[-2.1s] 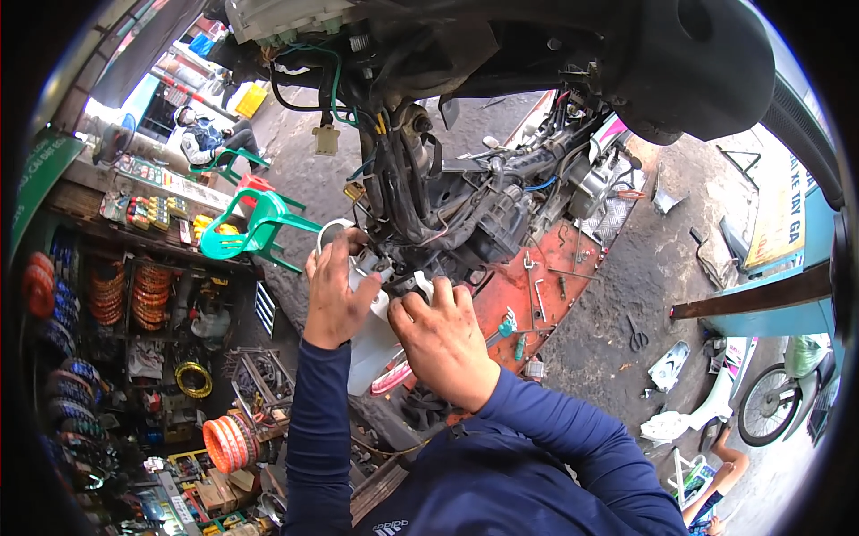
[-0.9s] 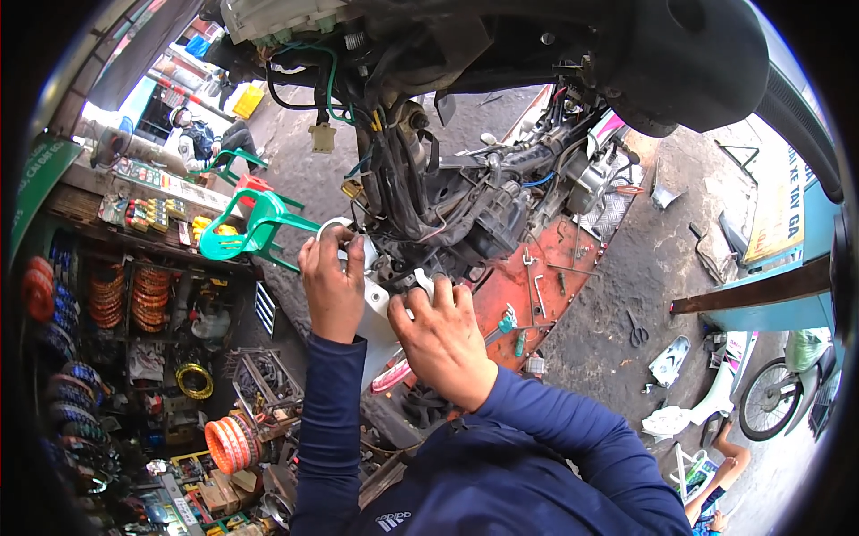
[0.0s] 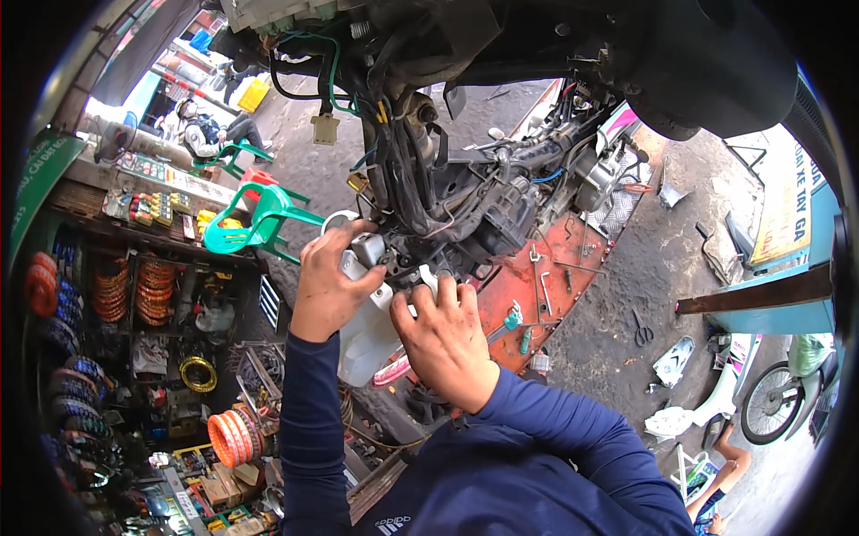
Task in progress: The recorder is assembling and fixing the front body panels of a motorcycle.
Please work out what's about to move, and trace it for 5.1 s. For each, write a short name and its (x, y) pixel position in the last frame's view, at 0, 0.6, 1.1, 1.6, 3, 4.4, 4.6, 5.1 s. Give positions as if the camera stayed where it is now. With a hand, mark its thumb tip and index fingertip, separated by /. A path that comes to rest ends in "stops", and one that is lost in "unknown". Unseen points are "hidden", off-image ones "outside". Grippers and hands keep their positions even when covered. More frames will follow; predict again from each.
white front fender: (369, 335) (366, 332) (364, 328) (368, 325) (380, 317) stops
left hand: (376, 269)/(364, 225) (370, 271)/(360, 234) (364, 262)/(346, 232) (349, 234)/(347, 197) (366, 247)/(360, 216) (357, 253)/(352, 240) (361, 241)/(355, 227) (364, 246)/(352, 220)
right hand: (416, 326)/(406, 295) (419, 328)/(407, 298) (408, 327)/(402, 302) (405, 322)/(401, 296) (462, 265)/(454, 245) (441, 298)/(444, 271) (432, 310)/(433, 277) (444, 303)/(440, 266)

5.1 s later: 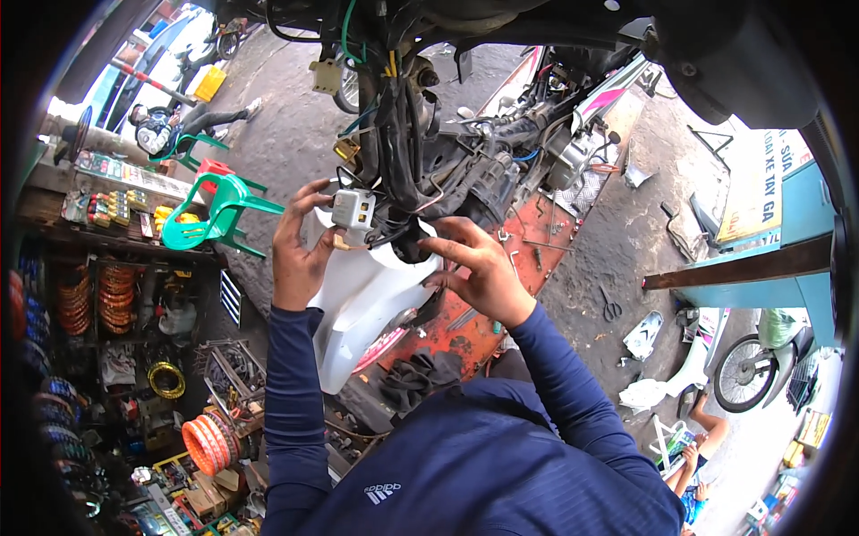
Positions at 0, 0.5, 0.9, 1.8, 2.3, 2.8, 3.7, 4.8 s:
white front fender: (365, 295) (357, 301) (361, 290) (350, 285) (386, 274) (375, 279) (374, 255) (397, 299)
black plastic mudguard: hidden hidden hidden hidden hidden hidden (439, 290) (410, 220)
left hand: (342, 225)/(327, 198) (352, 224)/(328, 170) (331, 194)/(352, 193) (332, 175)/(355, 173) (356, 154)/(379, 164) (358, 147)/(376, 161) (355, 132)/(373, 147) (376, 261)/(372, 222)
right hand: (429, 283)/(424, 244) (389, 255)/(395, 242) (444, 206)/(451, 216) (423, 228)/(432, 220) (462, 194)/(468, 215) (460, 213)/(459, 224) (420, 308)/(416, 292) (373, 368)/(392, 348)

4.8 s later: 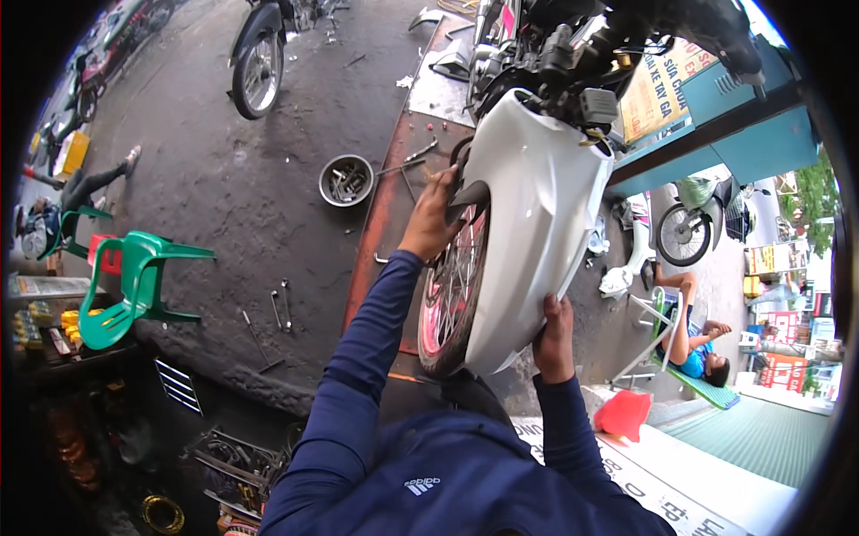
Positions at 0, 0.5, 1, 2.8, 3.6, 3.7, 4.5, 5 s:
white front fender: (532, 221) (557, 220) (551, 211) (520, 231) (476, 223) (476, 221) (421, 221) (373, 226)
black plastic mudguard: (463, 163) (488, 174) (494, 173) hidden (540, 181) (543, 180) (495, 194) (503, 198)
left hand: (457, 209)/(451, 164) (467, 225)/(460, 167) (478, 200)/(471, 169) (500, 124)/(490, 116) (412, 114)/(411, 135) (408, 116)/(409, 134) (407, 127)/(397, 114) (351, 125)/(341, 108)
right hand: (558, 290)/(539, 275) (580, 299)/(564, 285) (571, 290)/(565, 277) (581, 195)/(579, 181) (544, 208)/(540, 198) (547, 205)/(543, 199) (509, 239)/(507, 237) (499, 254)/(496, 232)

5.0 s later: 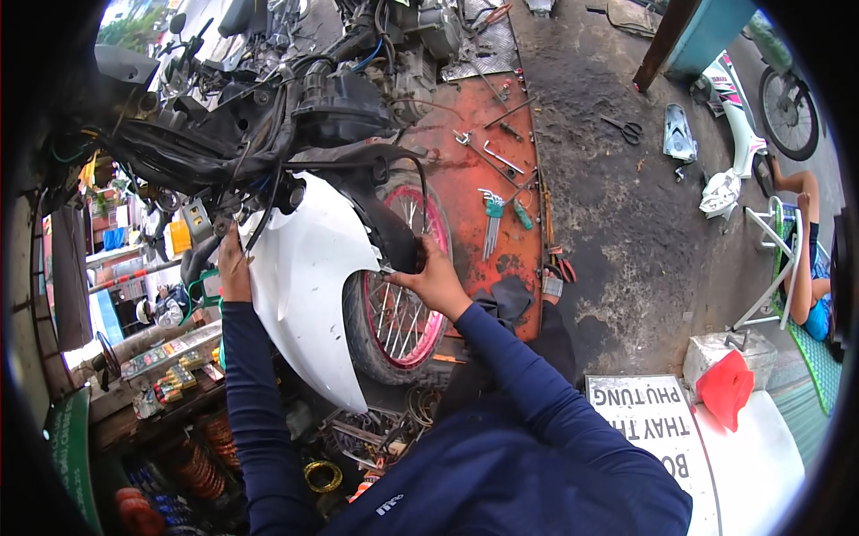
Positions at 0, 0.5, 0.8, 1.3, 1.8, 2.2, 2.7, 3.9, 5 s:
white front fender: (306, 279) (312, 275) (311, 276) (311, 276) (315, 275) (306, 278) (318, 262) (325, 257) (301, 296)
black plastic mudguard: (381, 214) (379, 212) (384, 211) (383, 214) (385, 213) (378, 212) (378, 212) (373, 195) (336, 174)
left hand: (241, 236)/(237, 221) (246, 245)/(235, 222) (247, 238)/(242, 216) (240, 222)/(240, 215) (246, 234)/(238, 212) (239, 235)/(234, 222) (335, 298)/(285, 237) (339, 300)/(291, 248) (231, 231)/(245, 216)
right hand: (388, 281)/(411, 240) (387, 272)/(414, 236) (403, 248)/(406, 233) (394, 260)/(406, 234) (392, 278)/(425, 223) (394, 262)/(413, 227) (394, 259)/(410, 225) (375, 218)/(371, 187) (311, 202)/(315, 171)

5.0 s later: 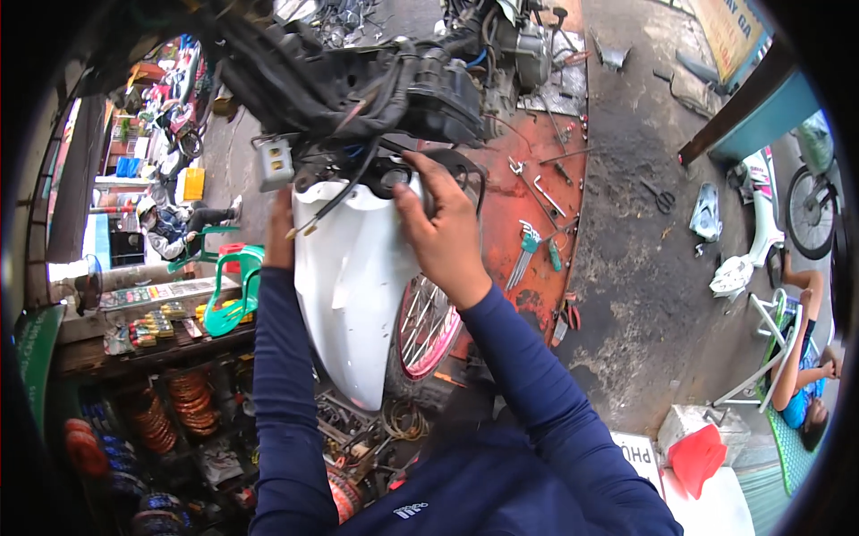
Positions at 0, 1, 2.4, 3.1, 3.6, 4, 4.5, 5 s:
white front fender: (352, 281) (385, 286) (361, 259) (335, 263) (384, 298) (348, 252) (345, 256) (352, 257)
black plastic mudguard: (443, 167) hidden (472, 214) (462, 225) (462, 225) (462, 225) (409, 227) (417, 229)
left hand: (281, 189)/(298, 178) (347, 176)/(379, 171) (403, 253)/(420, 256) (389, 272)/(380, 235) (372, 187)/(371, 151) (335, 206)/(324, 167) (344, 277)/(304, 202) (348, 265)/(300, 205)
right hand: (407, 187)/(415, 156) (494, 180)/(491, 156) (357, 210)/(343, 163) (312, 253)/(305, 194) (420, 396)/(425, 370) (395, 364)/(394, 344) (424, 281)/(433, 262) (422, 290)/(425, 267)

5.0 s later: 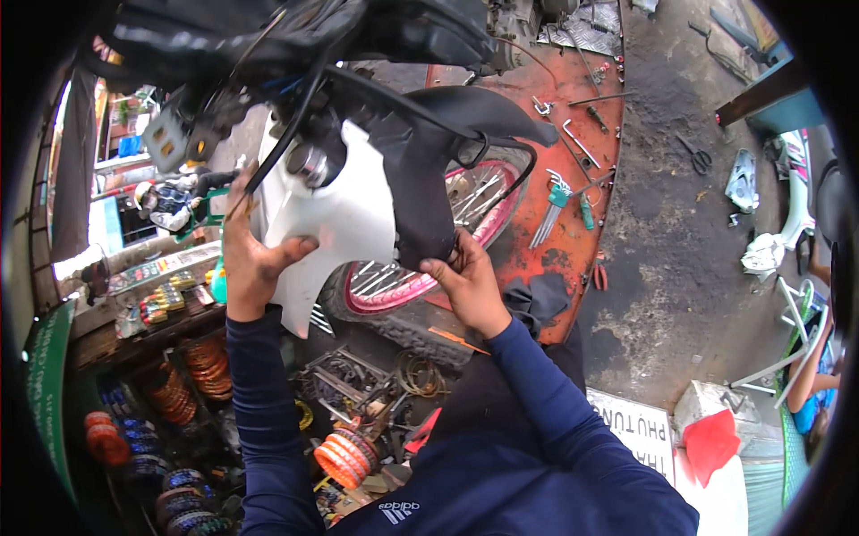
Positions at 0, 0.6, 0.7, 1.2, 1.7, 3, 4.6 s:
white front fender: (326, 228) (356, 202) (355, 203) (354, 196) (309, 223) (359, 258) (389, 255)
black plastic mudguard: (419, 181) (515, 196) (517, 196) (500, 197) (477, 202) hidden hidden
left hand: (321, 240)/(259, 168) (448, 229)/(450, 210) (445, 233)/(450, 213) (447, 229)/(450, 214) (342, 286)/(299, 252) (285, 124)/(328, 109) (336, 98)/(366, 80)
right hand: (424, 260)/(428, 230) (468, 237)/(474, 215) (471, 235)/(477, 214) (458, 239)/(470, 220) (458, 233)/(470, 224) (468, 104)/(466, 88) (533, 100)/(509, 111)

